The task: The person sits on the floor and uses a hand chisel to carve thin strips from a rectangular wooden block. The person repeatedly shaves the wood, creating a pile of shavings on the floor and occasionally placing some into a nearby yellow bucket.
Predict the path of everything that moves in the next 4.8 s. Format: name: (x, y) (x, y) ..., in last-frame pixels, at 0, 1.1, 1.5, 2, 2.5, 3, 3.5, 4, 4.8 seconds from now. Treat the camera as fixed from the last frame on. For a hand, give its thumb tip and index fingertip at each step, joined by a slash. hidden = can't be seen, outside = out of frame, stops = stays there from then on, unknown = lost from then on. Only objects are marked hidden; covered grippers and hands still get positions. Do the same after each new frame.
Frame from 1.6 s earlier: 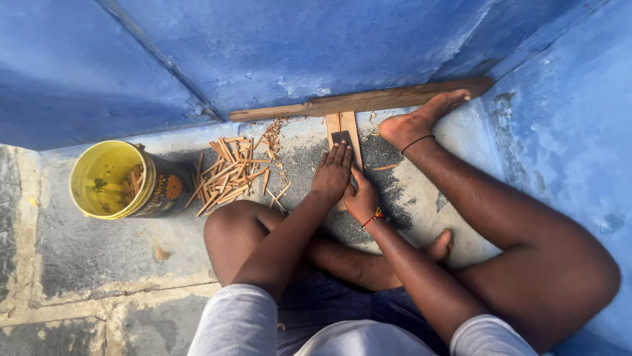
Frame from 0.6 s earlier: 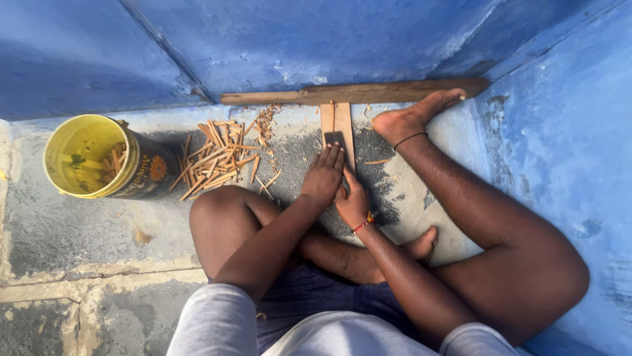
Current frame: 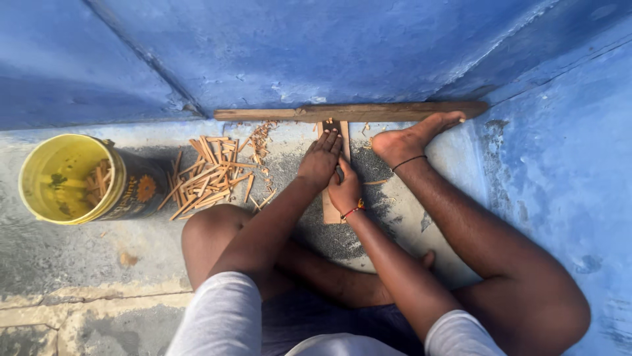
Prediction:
wide-bladed chisel: (335, 150) (351, 160) (343, 175) (338, 155) (354, 152) (352, 167) (339, 172) (338, 165) (335, 151)
left hand: (331, 163)/(338, 136) (330, 153)/(337, 133) (340, 188)/(345, 163) (335, 170)/(341, 144) (323, 156)/(327, 132) (324, 156)/(331, 142) (338, 186)/(344, 159) (338, 183)/(344, 151) (336, 164)/(341, 136)
right hand: (335, 173)/(339, 152) (345, 185)/(355, 166) (341, 198)/(344, 178) (339, 177)/(341, 160) (348, 177)/(357, 156) (347, 188)/(355, 169) (340, 198)/(343, 178) (340, 187)/(342, 172) (340, 174)/(341, 160)

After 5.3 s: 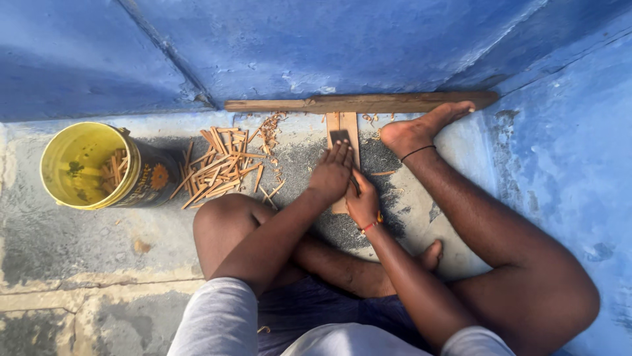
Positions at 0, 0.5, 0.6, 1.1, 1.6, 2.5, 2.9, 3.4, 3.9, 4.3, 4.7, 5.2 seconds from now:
wide-bladed chisel: (345, 160) (348, 148) (355, 152) (368, 169) (358, 170) stops
yellow bucket: (106, 168) (106, 168) (106, 168) (106, 168) (106, 168) (106, 168) (106, 168) (106, 168) (106, 168) (112, 169) (227, 124) (228, 124)
thin wooden strip: (339, 123) (340, 131) (340, 133) (341, 142) (339, 179) (271, 195) (232, 193) hidden hidden hidden hidden hidden
left hand: (344, 169)/(349, 146) (344, 157)/(349, 133) (339, 152)/(341, 127) (333, 146)/(334, 135) (339, 179)/(349, 174) (263, 190)/(272, 181) (212, 189)/(215, 181) (82, 177)/(66, 163) (180, 170)/(156, 145) (134, 174)/(124, 178) (171, 143)/(190, 140) (180, 158)/(195, 146)
right hand: (347, 180)/(349, 163) (347, 168)/(351, 151) (351, 173)/(359, 155) (360, 189)/(368, 174) (353, 187)/(360, 173) stops

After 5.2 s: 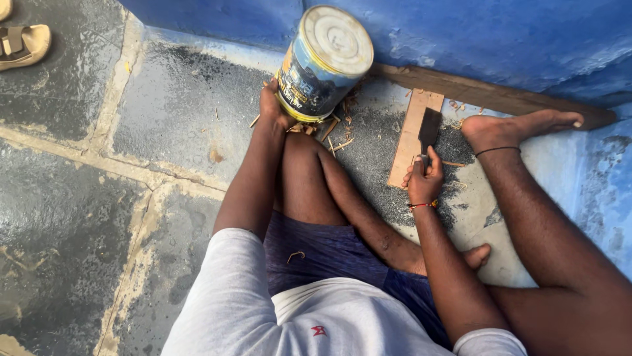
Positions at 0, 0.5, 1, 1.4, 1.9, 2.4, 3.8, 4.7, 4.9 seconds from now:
yellow bucket: (322, 65) (301, 61) (252, 58) (152, 106) (179, 118) (179, 118) (179, 118) (225, 122) (224, 122)
left hand: (275, 81)/(288, 76) (280, 80)/(299, 72) (193, 70)/(202, 56) (175, 116)/(168, 119) (267, 85)/(246, 63) (325, 83)/(292, 62) (338, 95)/(334, 74) (261, 133)/(245, 123) (285, 107)/(276, 97)
right hand: (417, 160)/(428, 148) (416, 162)/(428, 151) (414, 166)/(426, 155) (412, 167)/(423, 156) (415, 162)/(427, 150) (409, 164)/(422, 151) stops

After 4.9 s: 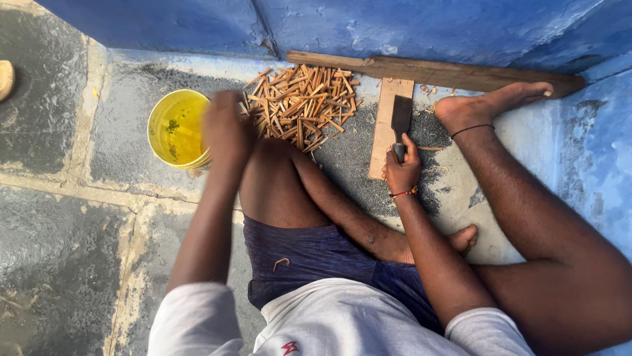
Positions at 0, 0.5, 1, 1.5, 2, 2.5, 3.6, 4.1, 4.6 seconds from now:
wide-bladed chisel: (400, 130) (399, 128) (398, 129) (399, 123) (399, 131) (407, 134) (407, 117) (409, 118) (400, 123)
thin wooden strip: hidden hidden hidden (375, 89) (420, 105) (427, 97) (398, 98) (402, 82) (400, 78)
left hand: (251, 110)/(240, 101) (316, 97)/(314, 93) (329, 99)/(331, 97) (374, 76)/(382, 76) (416, 88)/(424, 70) (434, 91)/(439, 80) (394, 103)/(400, 97) (398, 91)/(402, 82) (397, 132)/(409, 110)
right hand: (388, 150)/(403, 135) (389, 150)/(403, 134) (387, 149)/(401, 133) (388, 143)/(401, 128) (389, 142)/(401, 128) (394, 141)/(410, 125) (396, 137)/(410, 122) (397, 140)/(411, 124) (392, 146)/(403, 130)

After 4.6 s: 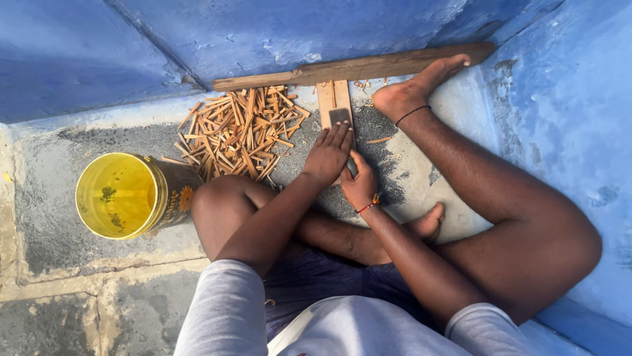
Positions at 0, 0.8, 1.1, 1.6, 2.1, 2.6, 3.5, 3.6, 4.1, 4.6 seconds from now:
wide-bladed chisel: (345, 141) (338, 118) (339, 129) (337, 133) (337, 123) (352, 123) (350, 133) (350, 133) (350, 135) (345, 126)
left hand: (343, 151)/(349, 127) (336, 130)/(342, 104) (337, 142)/(343, 117) (336, 145)/(340, 120) (336, 137)/(340, 110) (328, 127)/(331, 103) (333, 110)/(335, 104) (335, 110)/(336, 102) (349, 145)/(353, 118) (344, 138)/(346, 110)
right hand: (344, 166)/(349, 148) (340, 141)/(340, 125) (344, 155)/(346, 137) (339, 158)/(340, 143) (340, 148)/(342, 130) (349, 145)/(355, 125) (347, 157)/(353, 138) (347, 157)/(354, 138) (350, 159)/(354, 138) (347, 149)/(348, 133)

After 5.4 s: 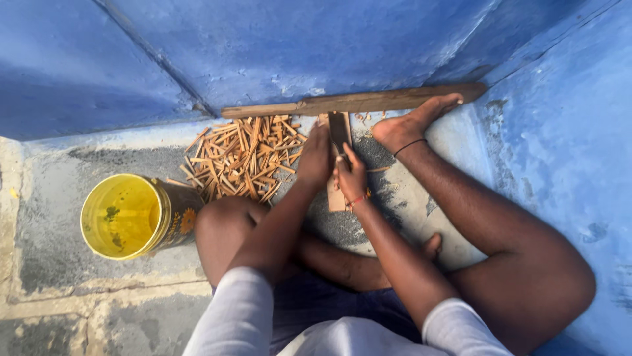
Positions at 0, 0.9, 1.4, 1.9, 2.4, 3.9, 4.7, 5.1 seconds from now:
wide-bladed chisel: (340, 142) (353, 153) (353, 152) (355, 154) (355, 155) (339, 155) (336, 159) (338, 164)
thin wooden strip: hidden (333, 125) (333, 136) (334, 147) (336, 139) hidden (353, 131) (353, 131)
left hand: (326, 148)/(322, 123) (331, 138)/(331, 134) (328, 138)/(333, 130) (330, 144)/(338, 138) (333, 156)/(337, 148) (332, 173)/(341, 142) (332, 171)/(339, 147) (329, 145)/(337, 132)
right hand: (339, 162)/(345, 144) (347, 175)/(356, 158) (346, 175)/(356, 158) (349, 174)/(357, 160) (348, 174)/(356, 160) (334, 174)/(341, 158) (334, 180)/(340, 163) (336, 188)/(343, 168)

